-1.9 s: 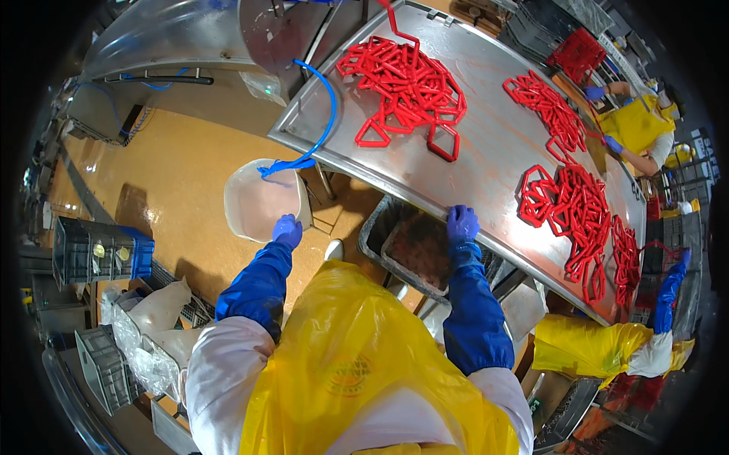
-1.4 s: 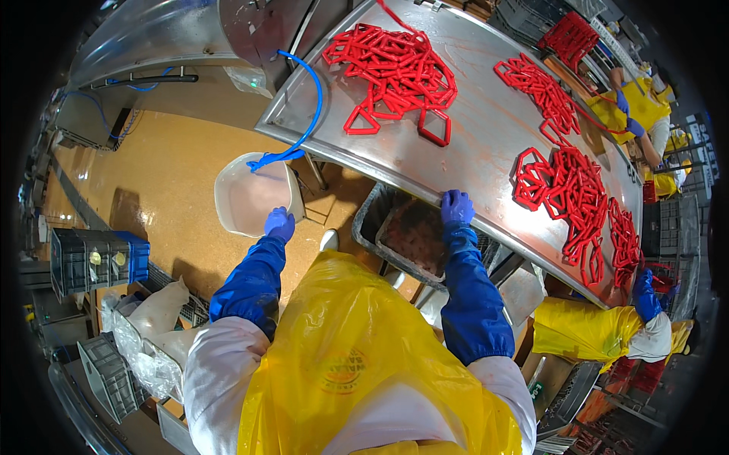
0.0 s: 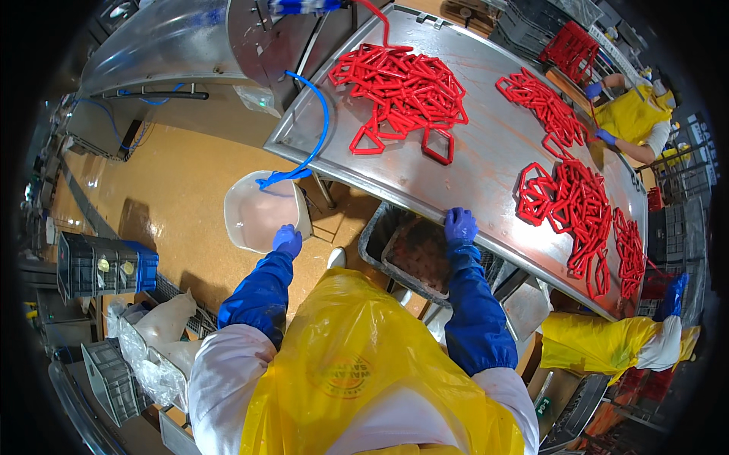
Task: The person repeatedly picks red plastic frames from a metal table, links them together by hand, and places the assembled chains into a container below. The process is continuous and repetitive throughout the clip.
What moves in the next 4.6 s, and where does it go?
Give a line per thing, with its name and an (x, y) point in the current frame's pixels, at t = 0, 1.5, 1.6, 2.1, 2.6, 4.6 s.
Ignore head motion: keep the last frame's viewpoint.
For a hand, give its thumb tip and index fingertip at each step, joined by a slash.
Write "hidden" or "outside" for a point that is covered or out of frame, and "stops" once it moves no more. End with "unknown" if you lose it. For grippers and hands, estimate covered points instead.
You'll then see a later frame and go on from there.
left hand: (299, 233)/(293, 231) (302, 234)/(293, 229) (305, 228)/(295, 224) (359, 230)/(355, 224) (364, 230)/(362, 222) (370, 213)/(371, 197)
right hand: (450, 212)/(454, 212) (449, 212)/(454, 212) (449, 211)/(454, 211) (448, 212)/(452, 212) (448, 213)/(451, 212) (405, 148)/(408, 142)

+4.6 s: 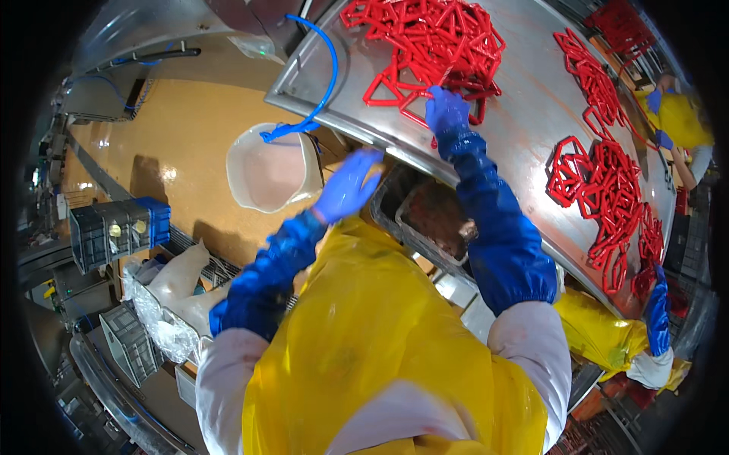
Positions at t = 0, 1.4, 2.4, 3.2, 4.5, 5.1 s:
short piece of red sausage links: (442, 123) (517, 166) stops
strand of red sausage links: (408, 100) (395, 159) (350, 193) (348, 206) (538, 249) (510, 195)
left hand: (381, 180)/(383, 161) (426, 246)/(425, 241) (314, 191)/(331, 190) (269, 259)/(281, 258) (455, 132)/(469, 132) (435, 106)/(446, 102)
right hand: (428, 102)/(431, 95) (472, 166)/(470, 169) (421, 216)/(403, 223) (399, 150)/(393, 149) (588, 257)/(586, 247) (578, 260)/(575, 257)

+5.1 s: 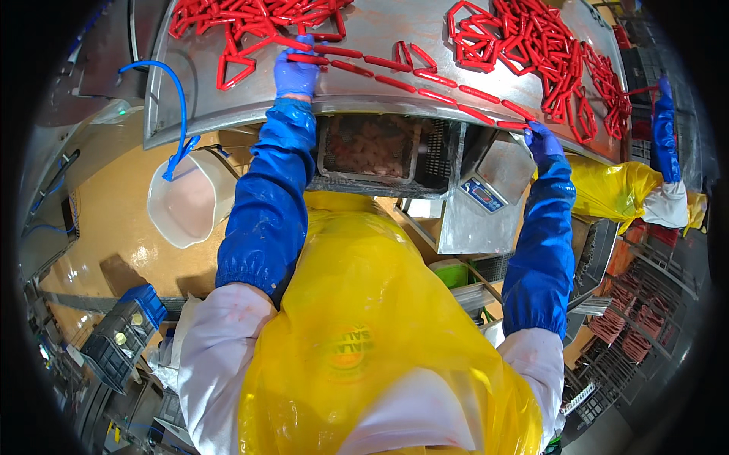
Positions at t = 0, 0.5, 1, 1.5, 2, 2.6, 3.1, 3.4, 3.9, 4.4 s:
strand of red sausage links: (419, 86) (398, 81) (377, 84) (368, 87) (384, 83) (377, 82) (352, 85) (384, 81) (373, 91) (352, 103)
left hand: (282, 50)/(291, 40) (281, 60)/(289, 57) (296, 68)/(307, 69) (312, 68)/(320, 71) (313, 63)/(323, 68) (308, 70)/(310, 66) (312, 67)/(318, 64) (308, 63)/(311, 54) (326, 77)/(319, 67) (338, 82)/(338, 63)
right hand: (531, 117)/(527, 115) (504, 108)/(505, 104) (307, 71)/(312, 66) (316, 52)/(318, 56) (331, 73)/(322, 79) (317, 91)/(315, 84) (318, 59)/(318, 58) (315, 78)/(328, 75) (311, 120)/(316, 114) (348, 64)/(342, 81)

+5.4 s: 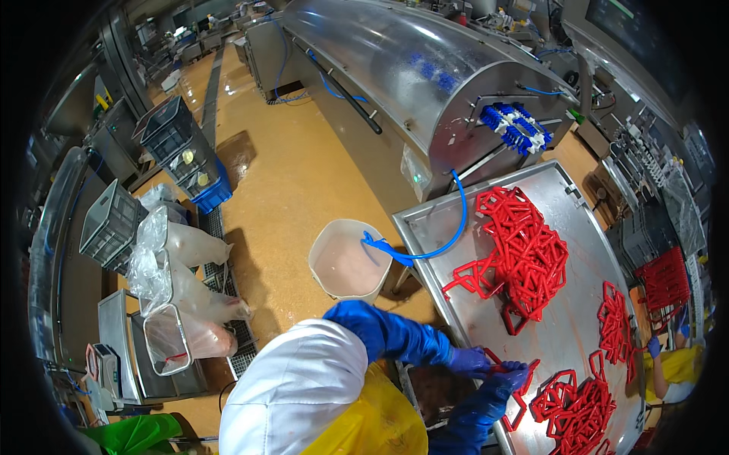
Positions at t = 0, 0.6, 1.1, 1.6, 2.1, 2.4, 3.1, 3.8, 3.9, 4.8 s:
strand of red sausage links: (507, 381) (502, 386) (498, 378) (538, 374) (526, 434) (462, 428) outside outside stops
long chain of red sausage links: (521, 250) (521, 250) (521, 250) (521, 250) (521, 250) (521, 250) (521, 250) (495, 232) (507, 239) (504, 266)
left hand: (476, 380)/(493, 368) (487, 380)/(496, 376) (465, 349)/(468, 343) (555, 366)/(563, 347) (446, 396)/(449, 391) (482, 414)/(474, 420) outside/(478, 450) (439, 260)/(430, 253) (437, 268)/(430, 260) (452, 247)/(457, 239)
right hand: (526, 364)/(520, 369) (525, 387)/(520, 382) (439, 376)/(442, 375) (566, 346)/(562, 338) outside/(618, 448) (445, 439)/(452, 432) outside (444, 381)/(439, 376) (444, 344)/(434, 342) outside

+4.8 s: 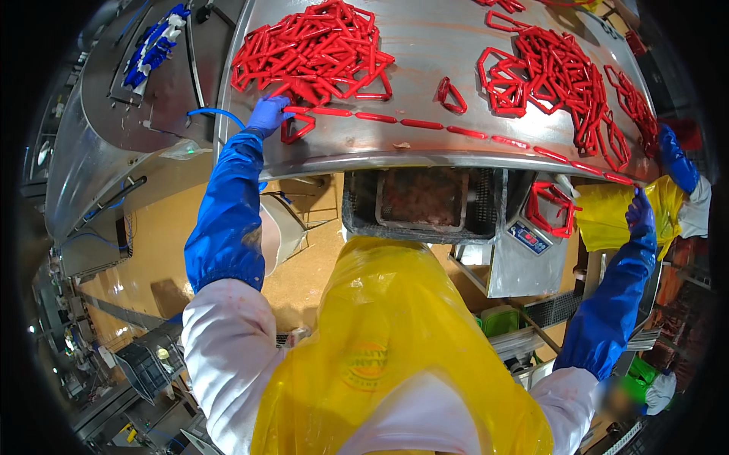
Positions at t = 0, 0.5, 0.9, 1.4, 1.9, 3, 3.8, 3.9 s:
long chain of red sausage links: (325, 74) (324, 83) (320, 73) (325, 70) (320, 70) (308, 81) (310, 71) (319, 66)
left hand: (296, 114)/(292, 105) (363, 123)/(377, 145) (384, 151)/(386, 152) (388, 158)/(389, 165) (384, 157)/(383, 152) (316, 159)/(312, 146) (295, 62)/(268, 62) (304, 54)/(278, 57)
right hand: (640, 188)/(633, 183) (366, 148)/(362, 154) (391, 152)/(383, 134) (388, 170)/(387, 169) (386, 173)/(388, 169) (337, 101)/(337, 107) (450, 142)/(457, 151) (451, 142)/(458, 152)

